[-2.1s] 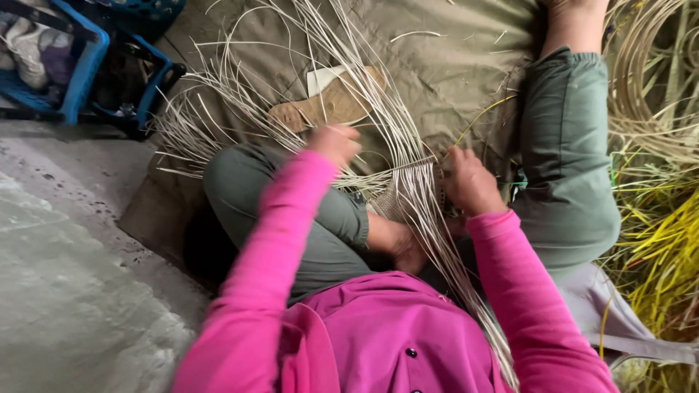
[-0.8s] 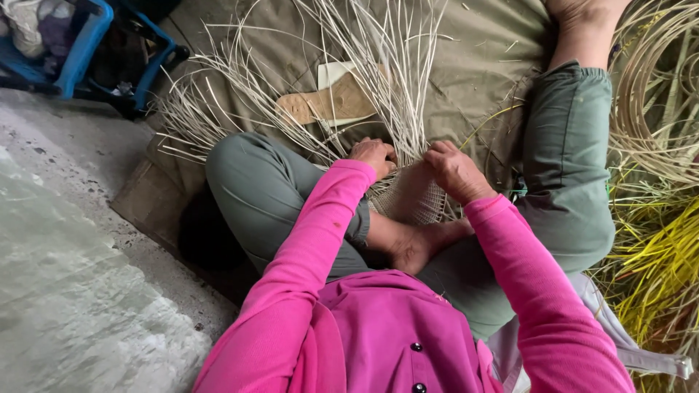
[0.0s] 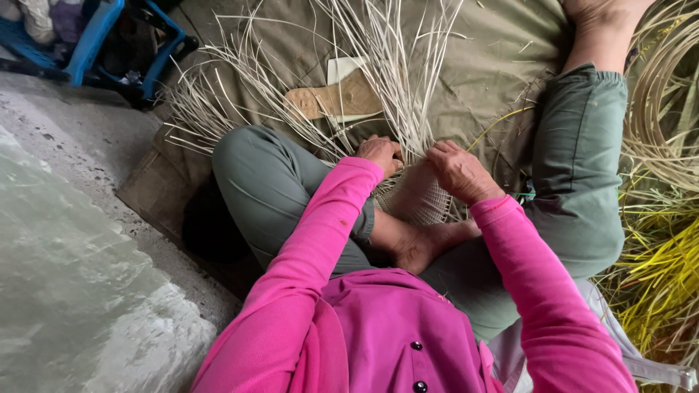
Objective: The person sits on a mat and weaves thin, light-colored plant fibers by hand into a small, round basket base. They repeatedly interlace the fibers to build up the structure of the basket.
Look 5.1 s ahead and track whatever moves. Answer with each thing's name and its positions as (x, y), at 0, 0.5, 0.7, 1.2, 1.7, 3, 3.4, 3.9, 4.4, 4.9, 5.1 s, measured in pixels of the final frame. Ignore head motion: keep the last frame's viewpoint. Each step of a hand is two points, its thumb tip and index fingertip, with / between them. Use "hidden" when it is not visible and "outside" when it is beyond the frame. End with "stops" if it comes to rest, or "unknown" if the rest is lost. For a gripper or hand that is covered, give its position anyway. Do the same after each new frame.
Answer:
right hand: (428, 166)/(433, 166) (423, 170)/(428, 170) (418, 172)/(425, 173) (414, 175)/(419, 175) (410, 175)/(418, 178) (410, 171)/(422, 170) (410, 175)/(419, 173) (410, 166)/(423, 166) (406, 169)/(420, 166) (409, 176)/(423, 173) (404, 160)/(422, 159)

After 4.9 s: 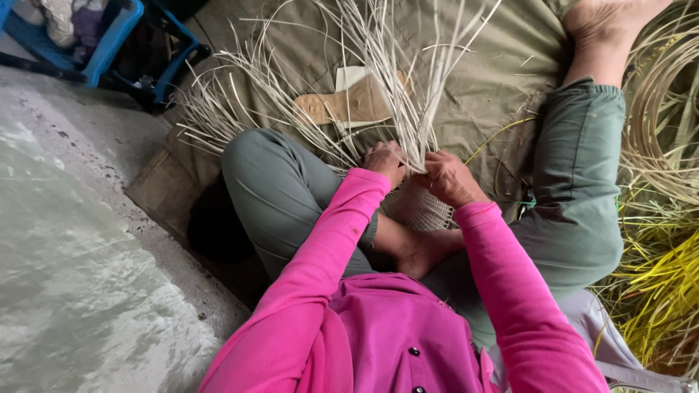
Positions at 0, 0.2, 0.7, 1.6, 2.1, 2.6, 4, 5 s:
left hand: (410, 167)/(405, 160) (406, 170)/(403, 165) (402, 169)/(397, 165) (405, 170)/(397, 163) (406, 176)/(401, 165) (410, 172)/(403, 168) (409, 172)/(405, 173) (416, 175)/(408, 175)
right hand: (412, 180)/(426, 178) (408, 165)/(425, 164) (412, 172)/(429, 173) (413, 169)/(427, 170) (411, 165)/(428, 165) (415, 185)/(432, 182) (415, 180)/(426, 177) (421, 179)/(435, 180)

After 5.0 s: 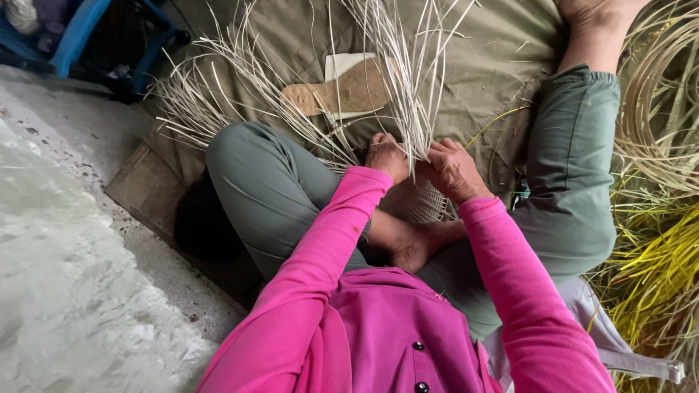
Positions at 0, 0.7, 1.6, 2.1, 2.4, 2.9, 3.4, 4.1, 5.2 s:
right hand: (416, 166)/(430, 166) (418, 172)/(429, 167) (427, 169)/(433, 170) (413, 160)/(428, 160) (417, 163)/(431, 160) (419, 164)/(429, 162) (420, 151)/(431, 155) (424, 153)/(436, 154) (426, 153)/(435, 154)

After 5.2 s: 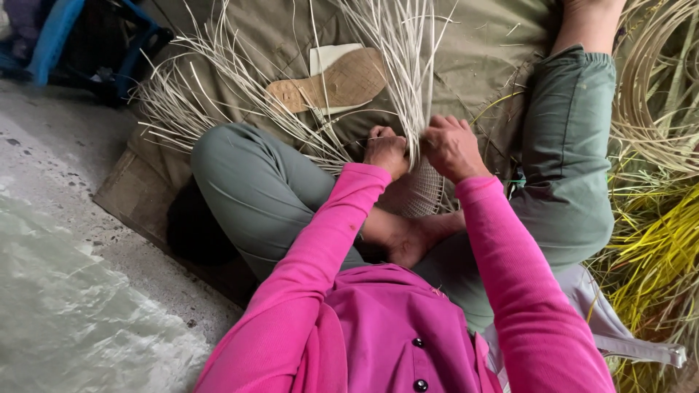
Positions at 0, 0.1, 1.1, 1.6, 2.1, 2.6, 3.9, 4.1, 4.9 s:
right hand: (417, 145)/(427, 145) (415, 138)/(424, 138) (420, 144)/(427, 144) (424, 155)/(425, 151) (420, 159)/(427, 156) (424, 145)/(431, 144) stops

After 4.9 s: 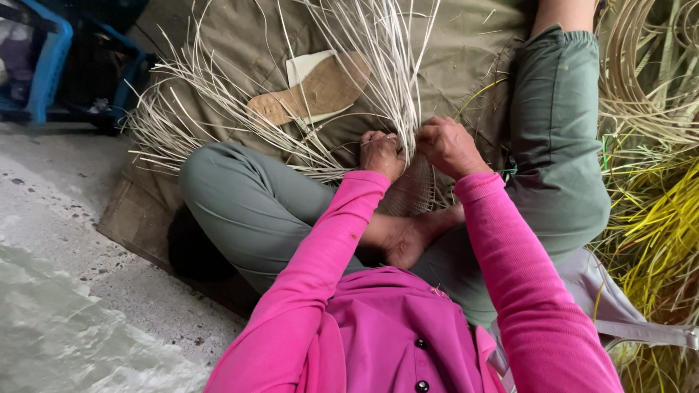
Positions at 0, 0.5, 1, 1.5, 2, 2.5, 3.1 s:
right hand: (412, 145)/(416, 143) (419, 133)/(427, 140) (416, 148)/(420, 147) (423, 130)/(428, 136) (421, 148)/(425, 147) (427, 133)/(427, 138) (428, 144)/(423, 145)

